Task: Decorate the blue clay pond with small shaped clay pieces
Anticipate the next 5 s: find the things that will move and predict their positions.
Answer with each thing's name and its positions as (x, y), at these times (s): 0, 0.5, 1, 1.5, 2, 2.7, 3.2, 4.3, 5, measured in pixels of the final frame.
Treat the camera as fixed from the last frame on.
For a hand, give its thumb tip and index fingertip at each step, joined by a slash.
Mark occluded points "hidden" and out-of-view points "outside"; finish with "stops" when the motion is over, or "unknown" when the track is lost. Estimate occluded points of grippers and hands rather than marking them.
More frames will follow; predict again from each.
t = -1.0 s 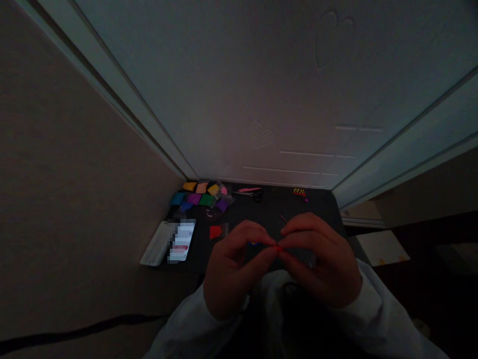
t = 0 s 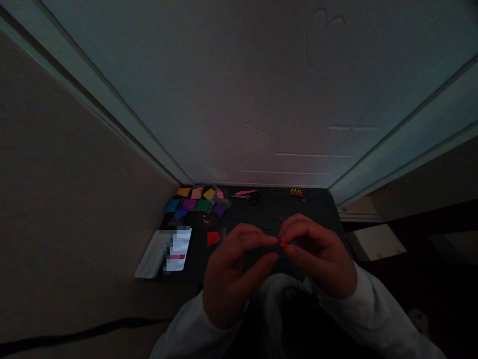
small red clay piece: (283, 244) (270, 255) (282, 261) (278, 265) (279, 268) stops
left hand: (272, 258)/(277, 242) (264, 261)/(269, 255) (273, 265)/(278, 253) (275, 269)/(278, 265) (272, 274)/(279, 266) (271, 275)/(277, 270) stops
right hand: (286, 251)/(283, 246) (281, 263)/(276, 251) (290, 266)/(287, 259) (284, 274)/(282, 268) (284, 275)/(282, 271) (285, 277)/(283, 265) (286, 280)/(284, 272) (287, 281)/(283, 275) (285, 284)/(284, 274)

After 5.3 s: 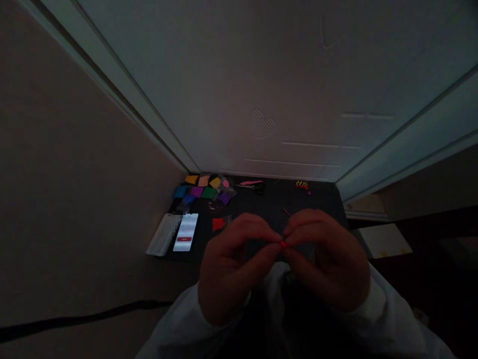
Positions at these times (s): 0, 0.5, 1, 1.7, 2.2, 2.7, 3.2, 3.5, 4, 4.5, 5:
small red clay piece: (283, 244) (283, 243) (284, 242) (281, 241) (282, 239) (284, 235) (286, 232) (284, 235) (280, 236) stops
left hand: (276, 250)/(283, 245) (278, 250)/(283, 246) (276, 246)/(282, 242) (274, 247)/(282, 242) (275, 244)/(280, 240) (269, 243)/(279, 232) (273, 243)/(282, 228) (274, 243)/(283, 235) (271, 243)/(277, 233) (273, 244)/(278, 237) (273, 244)/(278, 237)
right hand: (288, 252)/(286, 246) (287, 249)/(283, 247) (286, 254)/(285, 240) (284, 250)/(285, 243) (285, 249)/(285, 240) (286, 242)/(285, 236) (289, 242)/(287, 236) (287, 246)/(284, 236) stops

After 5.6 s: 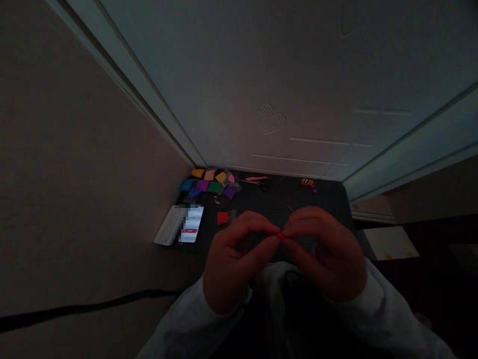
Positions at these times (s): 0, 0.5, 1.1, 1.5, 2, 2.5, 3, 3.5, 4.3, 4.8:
small red clay piece: (280, 235) (277, 237) (279, 238) (278, 236) (278, 236) (278, 234) (281, 233) (281, 231) (273, 224) (272, 223)
left hand: (276, 242)/(281, 237) (272, 241)/(276, 238) (274, 243)/(279, 236) (274, 243)/(278, 236) (273, 243)/(280, 235) (271, 241)/(277, 234) (274, 242)/(280, 236) (275, 239)/(281, 233) (265, 224)/(268, 221) (266, 227)/(268, 222)
right hand: (288, 244)/(283, 237) (283, 248)/(280, 240) (285, 244)/(282, 238) (284, 245)/(280, 238) (285, 243)/(280, 236) (286, 242)/(281, 234) (288, 242)/(283, 235) (287, 240)/(283, 233) (279, 232)/(277, 225) (280, 232)/(277, 226)

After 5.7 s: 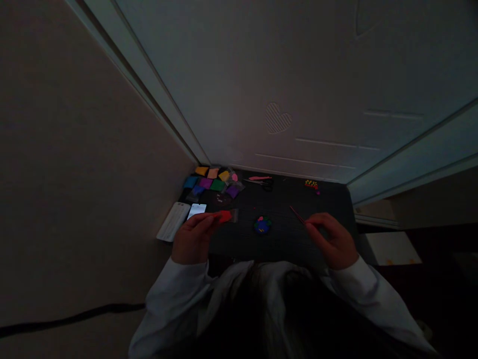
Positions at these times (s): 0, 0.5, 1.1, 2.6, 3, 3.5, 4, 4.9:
small red clay piece: (305, 223) (268, 231) (287, 233) (266, 232) (266, 233) (270, 237) hidden hidden
left hand: (216, 217)/(213, 216) (269, 236)/(266, 227) (253, 206)/(253, 204) (265, 231)/(265, 232) (263, 232)/(263, 234) (253, 230)/(253, 230) (235, 216)/(233, 211) (232, 218)/(229, 212)
right hand: (309, 227)/(306, 225) (275, 239)/(269, 231) (286, 231)/(286, 232) (266, 228)/(264, 229) (266, 231)/(264, 233) (271, 232)/(269, 232) unknown

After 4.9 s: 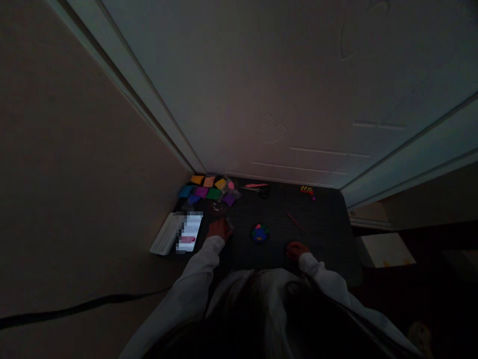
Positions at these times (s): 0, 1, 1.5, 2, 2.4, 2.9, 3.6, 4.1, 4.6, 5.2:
small red clay piece: hidden hidden (267, 242) hidden hidden hidden hidden hidden (278, 237) (278, 239)
clear bag of red clay: (226, 226) (235, 233) (255, 247) (261, 254) (263, 257) (261, 258) (263, 255) (263, 246) (242, 234) (239, 235)
left hand: (230, 228)/(226, 222) (238, 233)/(236, 228) (261, 251)/(258, 236) (267, 256)/(267, 242) (267, 258)/(268, 248) (263, 258)/(264, 253) (265, 257)/(265, 250) (265, 252)/(262, 239) (245, 235)/(247, 234) (240, 232)/(248, 235)

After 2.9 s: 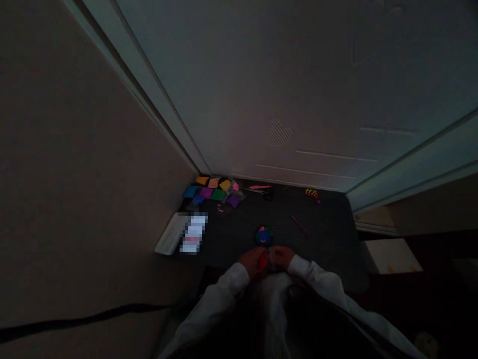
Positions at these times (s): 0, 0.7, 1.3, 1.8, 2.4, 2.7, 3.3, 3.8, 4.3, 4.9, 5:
small red clay piece: hidden hidden hidden (283, 240) (283, 241) (284, 238) (288, 229) hidden hidden hidden hidden
clear bag of red clay: (265, 260) (267, 258) (267, 249) (246, 237) (243, 237) (237, 240) (265, 237) (275, 242) (271, 242) (275, 253) (275, 253)
left hand: (267, 261)/(268, 255) (269, 260)/(269, 253) (269, 255)/(266, 241) (249, 237)/(251, 236) (244, 234)/(252, 237) (238, 236)/(243, 237) (268, 247)/(263, 229) (276, 250)/(276, 230) (274, 252)/(273, 234) (281, 262)/(281, 245) (281, 262)/(281, 245)

